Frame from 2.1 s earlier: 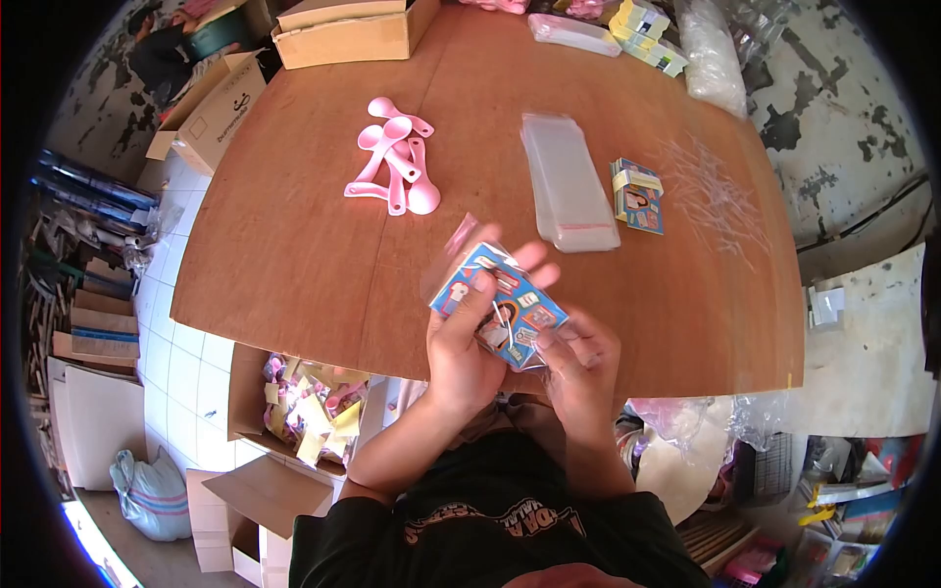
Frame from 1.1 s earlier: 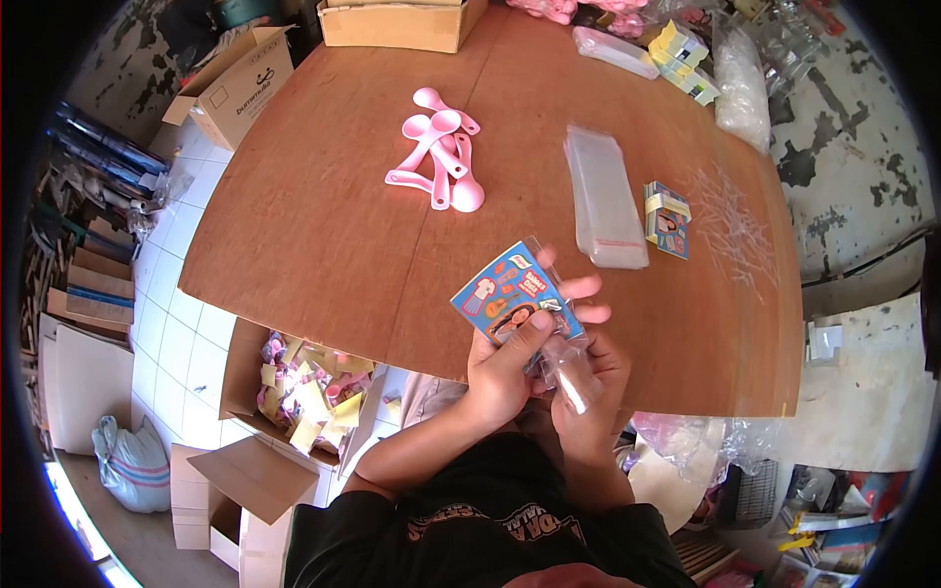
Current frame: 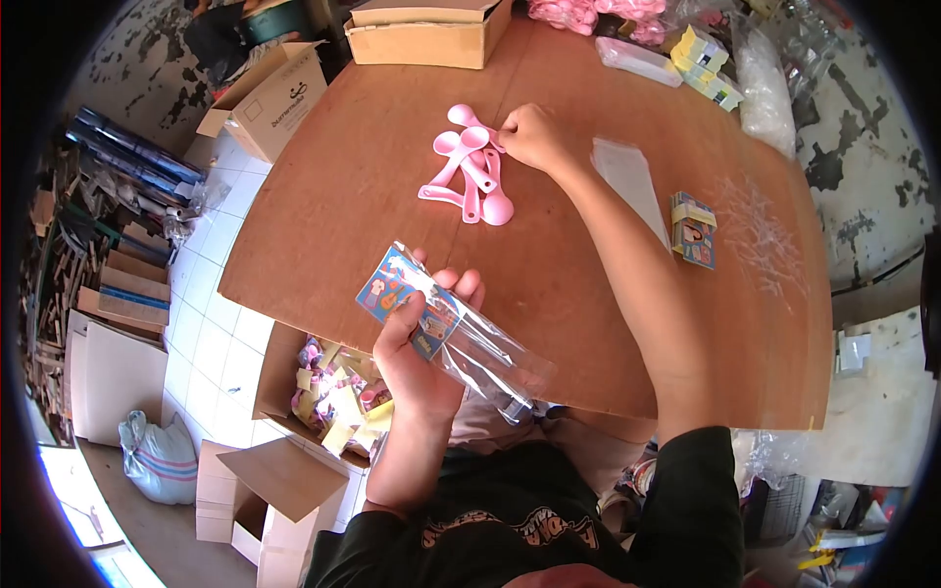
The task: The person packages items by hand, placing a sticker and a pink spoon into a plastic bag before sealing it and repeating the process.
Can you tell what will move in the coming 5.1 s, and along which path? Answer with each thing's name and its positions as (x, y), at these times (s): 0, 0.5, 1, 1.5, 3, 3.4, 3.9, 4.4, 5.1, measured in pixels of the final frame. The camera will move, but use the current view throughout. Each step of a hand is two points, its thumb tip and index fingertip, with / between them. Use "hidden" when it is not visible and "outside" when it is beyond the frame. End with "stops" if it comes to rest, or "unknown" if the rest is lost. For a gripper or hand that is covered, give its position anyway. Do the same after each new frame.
blue illustrated sticker with yellow back: (409, 301) (406, 262) (438, 262) (487, 273) hidden (597, 400) (584, 343) (612, 329) (628, 338)
clear plastic bag: (451, 337) (442, 293) (480, 291) (530, 315) (632, 363) (642, 344) (592, 296) (620, 297) (642, 306)
pink plastic spoon: (479, 126) (571, 242) (553, 339) (534, 309) hidden (623, 362) (585, 314) (623, 299) (631, 300)
left hand: (417, 300)/(422, 257) (391, 241)/(415, 218) (428, 236)/(455, 215) (473, 243)/(514, 235) (605, 346)/(635, 308) (605, 345)/(640, 310) (560, 291)/(566, 245) (605, 264)/(617, 256) (634, 306)/(643, 278)
right hand: (500, 137)/(506, 136) (634, 235)/(634, 221) (614, 395)/(622, 390) (593, 348)/(592, 341) (664, 323)/(673, 324) (715, 284)/(713, 287) (736, 223)/(729, 216) (727, 266)/(721, 227) (689, 283)/(688, 260)

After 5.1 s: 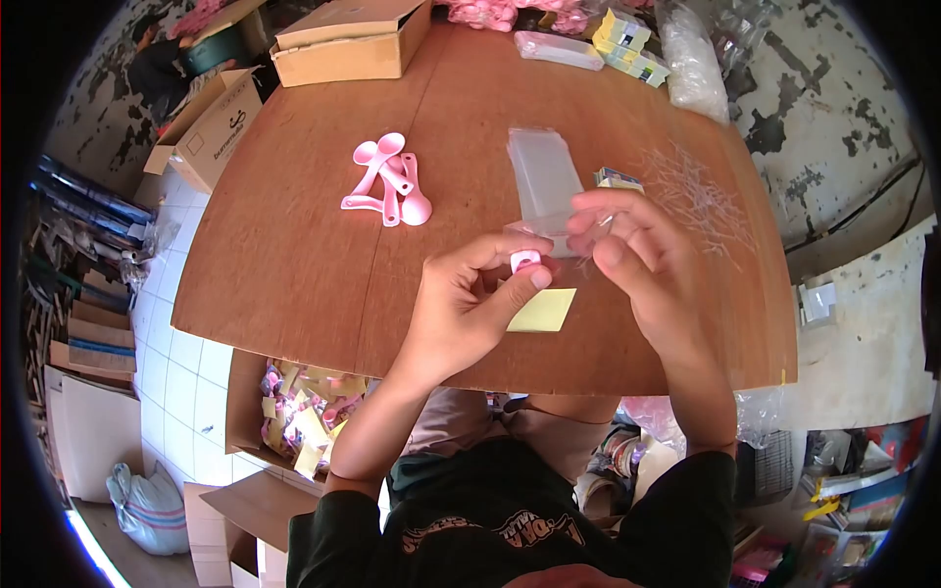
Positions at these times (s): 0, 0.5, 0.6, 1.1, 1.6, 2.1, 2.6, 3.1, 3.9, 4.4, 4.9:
blue illustrated sticker with yellow back: (541, 309) (520, 321) (520, 328) (511, 333) (462, 411) hidden hidden hidden hidden hidden hidden
clear plastic bag: (547, 273) (524, 288) (524, 295) (521, 307) (475, 393) hidden hidden hidden hidden hidden hidden
pink plastic spoon: (525, 266) (510, 273) (508, 277) (502, 286) (453, 376) hidden hidden hidden hidden hidden hidden
clear plastic bag: hidden hidden hidden hidden hidden (555, 196) (553, 254) (497, 288) (461, 244) (467, 252) (485, 247)
blue illustrated sticker with yellow back: hidden hidden hidden hidden hidden hidden hidden (622, 205) (576, 293) (528, 302) (514, 284)
left hand: (541, 276)/(547, 247) (494, 251)/(512, 235) (495, 258)/(517, 241) (470, 273)/(496, 275) (458, 404)/(454, 375) (343, 418)/(332, 399) (511, 318)/(519, 277) (509, 310)/(521, 281) (475, 246)/(474, 220) (473, 243)/(472, 213) (498, 256)/(516, 234)
right hand: (588, 242)/(586, 220) (560, 254)/(551, 240) (562, 259)/(551, 246) (567, 277)/(547, 279) (535, 358)/(533, 331) (575, 220)/(577, 215) (569, 312)/(582, 305) (630, 237)/(628, 215) (619, 319)/(619, 302) (554, 339)/(561, 321) (558, 334)/(578, 295)

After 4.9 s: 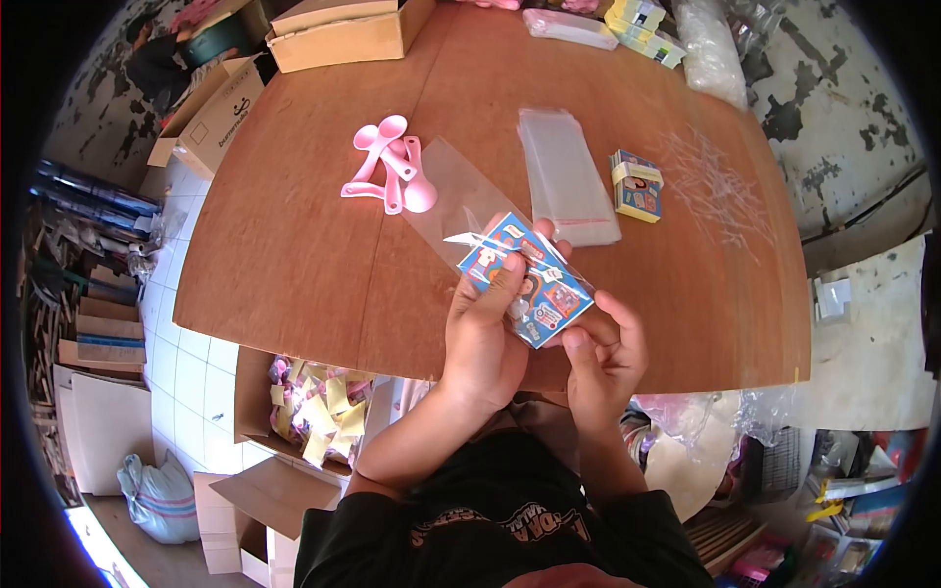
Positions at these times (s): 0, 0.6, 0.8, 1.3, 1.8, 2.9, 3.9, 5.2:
clear plastic bag: (493, 240) (514, 264) (495, 296) (489, 285) (376, 289) (383, 275) (455, 253) (455, 255)
blue illustrated sticker with yellow back: (525, 281) (524, 272) (507, 305) (480, 280) (335, 268) (336, 257) (412, 232) (413, 233)
pink plastic spoon: (375, 151) (375, 151) (375, 151) (375, 151) (375, 151) (569, 165) (528, 291) (514, 283)
left hand: (507, 251)/(528, 226) (549, 310)/(562, 274) (493, 277)/(504, 228) (504, 281)/(525, 244) (338, 263)/(347, 221) (337, 252)/(343, 213) (395, 205)/(420, 185) (401, 203)/(435, 185)
right hand: (571, 335)/(594, 293) (558, 322)/(571, 287) (554, 327)/(548, 305) (515, 320)/(523, 315) (464, 211)/(453, 197) (575, 172)/(567, 104) (578, 333)/(593, 337) (570, 328)/(577, 336)

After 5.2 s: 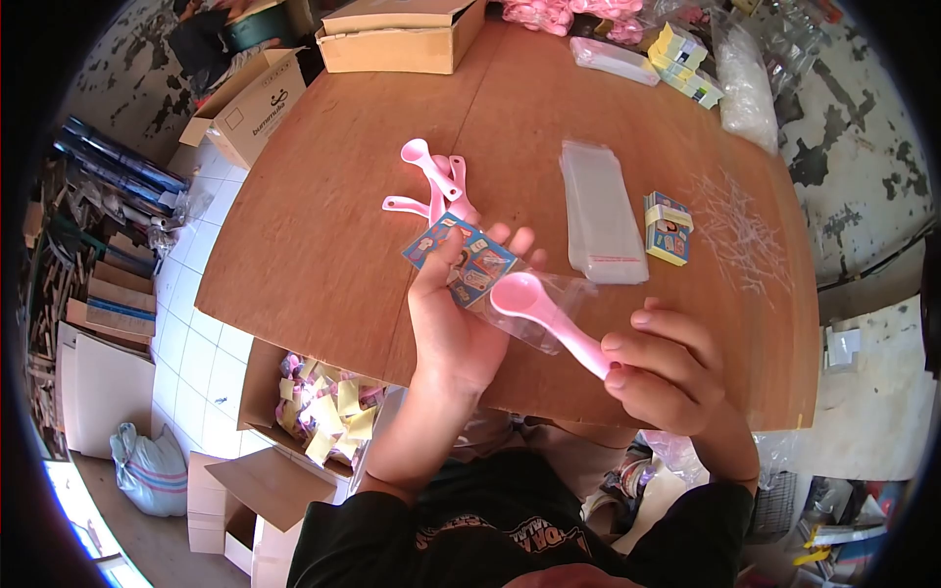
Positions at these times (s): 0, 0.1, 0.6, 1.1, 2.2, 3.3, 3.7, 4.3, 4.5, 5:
clear plastic bag: (498, 287) (500, 288) (506, 292) (508, 285) (612, 316) (635, 358) (641, 368) (556, 312) (562, 310) (608, 311)
blue illustrated sticker with yellow back: (460, 260) (456, 262) (461, 258) (474, 254) (596, 367) (602, 401) (611, 407) (575, 364) (577, 358) (593, 344)
pink plastic spoon: (556, 322) (559, 321) (533, 333) (542, 327) hidden hidden hidden (572, 348) (573, 339) (576, 325)
left hand: (452, 230)/(486, 216) (446, 231)/(482, 214) (456, 233)/(491, 219) (481, 240)/(496, 224) (621, 309)/(615, 250) (609, 324)/(634, 307) (619, 332)/(634, 312) (530, 297)/(539, 264) (535, 288)/(538, 259) (592, 284)/(596, 274)
right hand: (601, 368)/(610, 378) (607, 364)/(616, 368) (579, 388)/(585, 396) (588, 362)/(584, 349) (655, 289)/(643, 280) (657, 323)/(672, 311) (664, 321)/(673, 313) (785, 247)/(780, 244) (783, 276)/(781, 269) (686, 311)/(684, 274)

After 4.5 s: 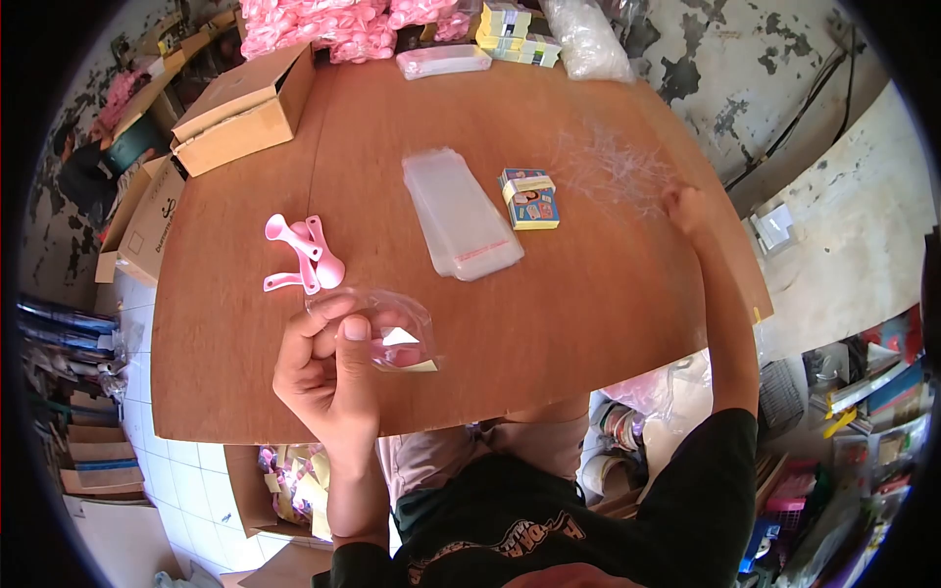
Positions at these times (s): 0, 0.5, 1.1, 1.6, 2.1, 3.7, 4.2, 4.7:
clear plastic bag: (385, 329) (430, 312) (415, 315) (428, 350) (420, 359) hidden hidden hidden
blue illustrated sticker with yellow back: (418, 366) (428, 347) (428, 353) (431, 381) (427, 390) hidden hidden hidden
pink plastic spoon: (394, 353) (404, 336) (415, 319) (402, 330) (397, 340) hidden hidden hidden
left hand: (351, 321)/(347, 294) (404, 295)/(406, 284) (407, 311)/(411, 292) (370, 321)/(385, 306) (402, 358)/(387, 338) unknown
right hand: (675, 190)/(671, 184) (531, 276)/(518, 241) (437, 304)/(430, 292) (457, 299)/(440, 297) (445, 345)/(436, 317) unknown

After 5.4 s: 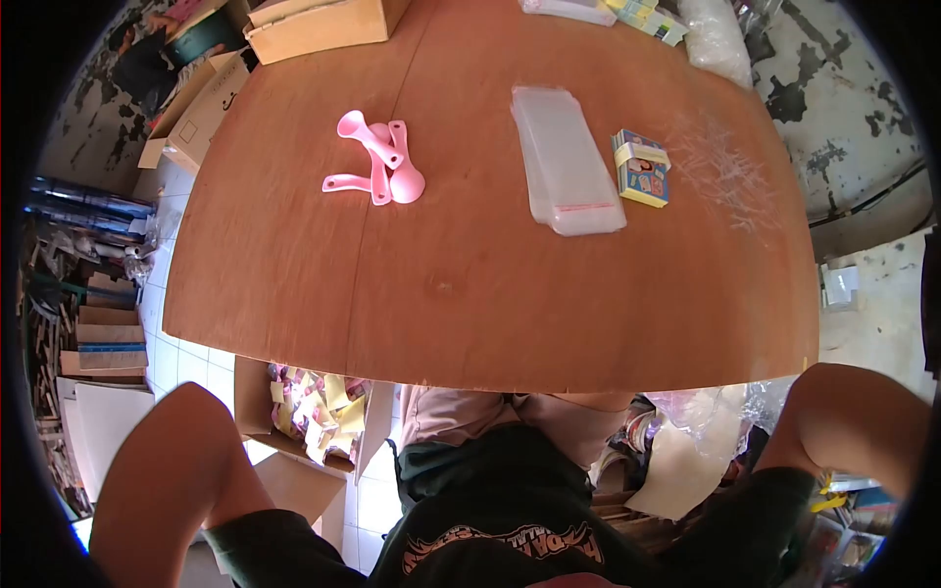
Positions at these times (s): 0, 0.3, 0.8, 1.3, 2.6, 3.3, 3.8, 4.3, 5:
clear plastic bag: hidden hidden (564, 156) (575, 154) (493, 260) (519, 298) (513, 282) (504, 288) (512, 254)
clear plastic bag: hidden hidden hidden hidden (554, 189) (561, 162) (555, 164) (573, 174) (573, 174)
blue illustrated sticker with yellow back: hidden hidden hidden hidden hidden hidden hidden (639, 168) (657, 273)

